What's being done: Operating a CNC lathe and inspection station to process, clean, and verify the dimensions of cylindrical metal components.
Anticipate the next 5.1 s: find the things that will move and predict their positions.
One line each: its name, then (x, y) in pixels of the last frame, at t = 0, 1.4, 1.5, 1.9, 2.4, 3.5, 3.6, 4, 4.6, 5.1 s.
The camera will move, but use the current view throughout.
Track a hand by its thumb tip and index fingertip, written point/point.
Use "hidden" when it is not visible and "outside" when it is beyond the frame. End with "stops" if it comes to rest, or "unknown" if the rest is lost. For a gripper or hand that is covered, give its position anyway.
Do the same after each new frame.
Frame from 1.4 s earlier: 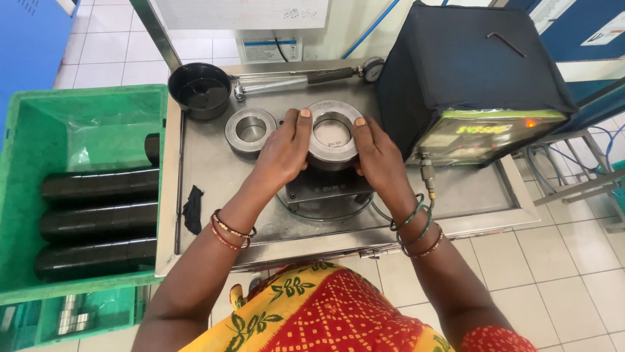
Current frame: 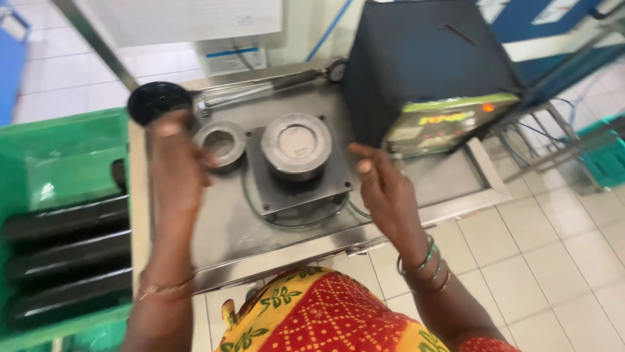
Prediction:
large steel ring gauge: (296, 145) (302, 91) (296, 71) (314, 91) (321, 103) (335, 114) (335, 114) hidden hidden hidden
small steel ring gauge: (221, 145) (221, 145) (221, 145) (236, 153) (247, 137) (282, 132) (282, 132) hidden hidden hidden
left hand: (166, 124)/(185, 117) (270, 68)/(265, 90) (243, 82)/(247, 81) (243, 171)/(208, 144) (258, 160)/(230, 125) outside/(395, 337) outside/(425, 337) outside/(561, 336) outside outside
right hand: (362, 162)/(354, 148) (309, 75)/(310, 80) (305, 55)/(311, 63) (320, 81)/(332, 93) (329, 105)/(336, 107) (476, 327)/(466, 304) outside/(493, 330) outside outside outside

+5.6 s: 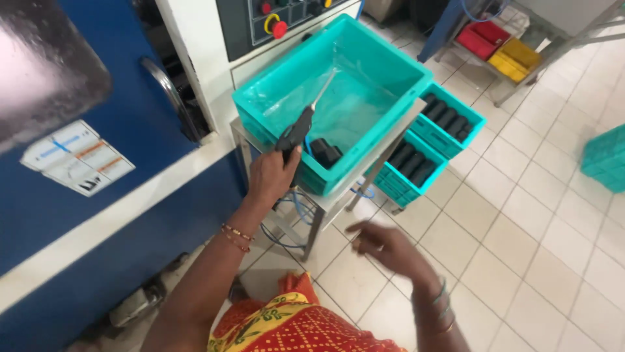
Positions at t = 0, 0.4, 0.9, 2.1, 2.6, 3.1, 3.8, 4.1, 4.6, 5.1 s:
black air blow gun with blue hose: (296, 135) (166, 143) (219, 138) (3, 273) outside outside (112, 285) (111, 264) (86, 262) (69, 249)
black cylindrical metal ring: (323, 150) (343, 146) (345, 118) (357, 119) (361, 109) (276, 121) (80, 150) (74, 144) outside outside
blue sliding lathe door with window: (63, 108) (63, 108) (63, 108) outside outside outside outside stops
left hand: (300, 149)/(286, 158) (181, 149)/(175, 138) (224, 132)/(215, 121) (28, 252)/(0, 258) outside outside (52, 292)/(49, 276) (47, 244)/(46, 242) (34, 225)/(31, 237) (5, 213)/outside
right hand: (355, 245)/(349, 233) (335, 146)/(340, 141) (361, 101)/(356, 113) (360, 115)/(358, 103) (355, 119)/(360, 94) unknown

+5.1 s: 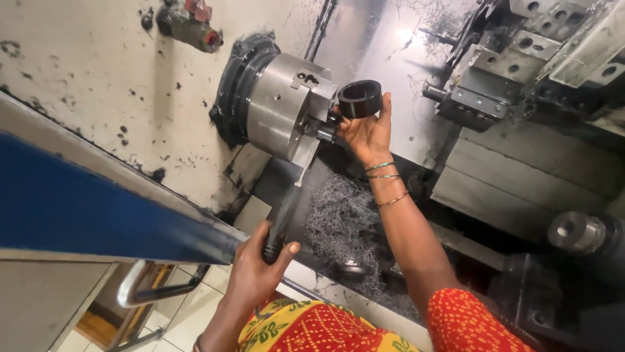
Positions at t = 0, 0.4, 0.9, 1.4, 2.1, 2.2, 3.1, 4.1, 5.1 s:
black air blow gun with blue hose: (281, 223) (263, 232) (273, 240) (301, 224) (302, 195) (289, 172) (333, 194) (329, 187) (289, 171)
black cylindrical metal ring: (359, 99) (360, 90) (360, 85) (408, 125) (404, 146) (399, 153) (401, 207) (420, 217) (418, 222)
black cylindrical metal ring: (330, 125) (326, 118) (326, 116) (367, 157) (367, 182) (366, 185) (377, 238) (394, 247) (397, 253)
left hand: (296, 244)/(276, 235) (274, 259)/(264, 248) (282, 271)/(277, 248) (306, 245)/(298, 227) (316, 214)/(299, 211) (307, 187)/(292, 188) (328, 231)/(325, 198) (315, 214)/(321, 199) (310, 187)/(302, 170)
right hand: (392, 93)/(349, 95) (394, 84)/(351, 83) (393, 79)/(349, 82) (435, 123)/(390, 115) (435, 143)/(390, 139) (430, 148)/(388, 144) (432, 203)/(389, 199) (452, 216)/(410, 209) (450, 221)/(410, 212)

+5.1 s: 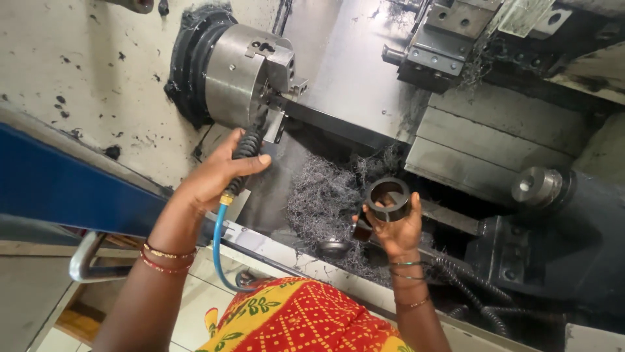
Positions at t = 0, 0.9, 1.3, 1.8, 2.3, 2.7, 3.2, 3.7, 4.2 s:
black air blow gun with blue hose: (248, 149) (250, 215) (214, 237) (93, 270) (103, 275) (101, 268) (96, 274) (99, 284) (97, 284)
black cylindrical metal ring: (389, 198) (360, 174) (338, 142) (312, 107) (310, 106) (309, 111) (323, 112) (314, 109) (309, 111)
black cylindrical metal ring: (363, 228) (344, 201) (328, 175) (314, 137) (315, 137) (321, 149) (325, 147) (321, 141) (325, 151)
left hand: (269, 163)/(263, 148) (230, 255)/(260, 230) (214, 288)/(210, 246) (124, 265)/(114, 245) (124, 259)/(122, 254) (126, 257)/(126, 257) (126, 260)/(116, 247) (127, 267)/(129, 271) (118, 263)/(121, 271)
right hand: (419, 195)/(382, 189) (387, 165)/(355, 165) (363, 133)/(332, 133) (321, 109)/(315, 98) (314, 110)/(314, 98) (309, 111)/(316, 102) (327, 110)/(326, 105) (317, 110)/(316, 101) (311, 110)/(321, 106)

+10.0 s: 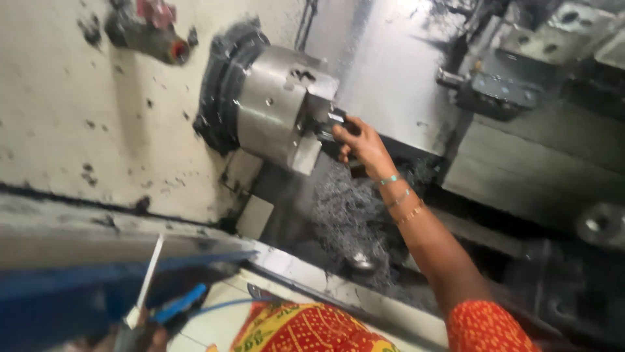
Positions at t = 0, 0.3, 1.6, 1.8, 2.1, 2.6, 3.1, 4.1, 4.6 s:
black air blow gun with blue hose: hidden (144, 310) (158, 157) (168, 142) (265, 171) (341, 324) (265, 338) outside outside
black cylindrical metal ring: (333, 125) (334, 167) (334, 167) (334, 167) (334, 167) hidden hidden hidden hidden
black cylindrical metal ring: (356, 168) hidden outside outside outside outside outside (276, 274) (286, 266)
blue sliding lathe door with window: (73, 298) (73, 298) (134, 199) (110, 206) (103, 300) hidden hidden hidden hidden
right hand: (335, 127)/(344, 118) (338, 174)/(341, 164) outside outside outside outside outside outside outside

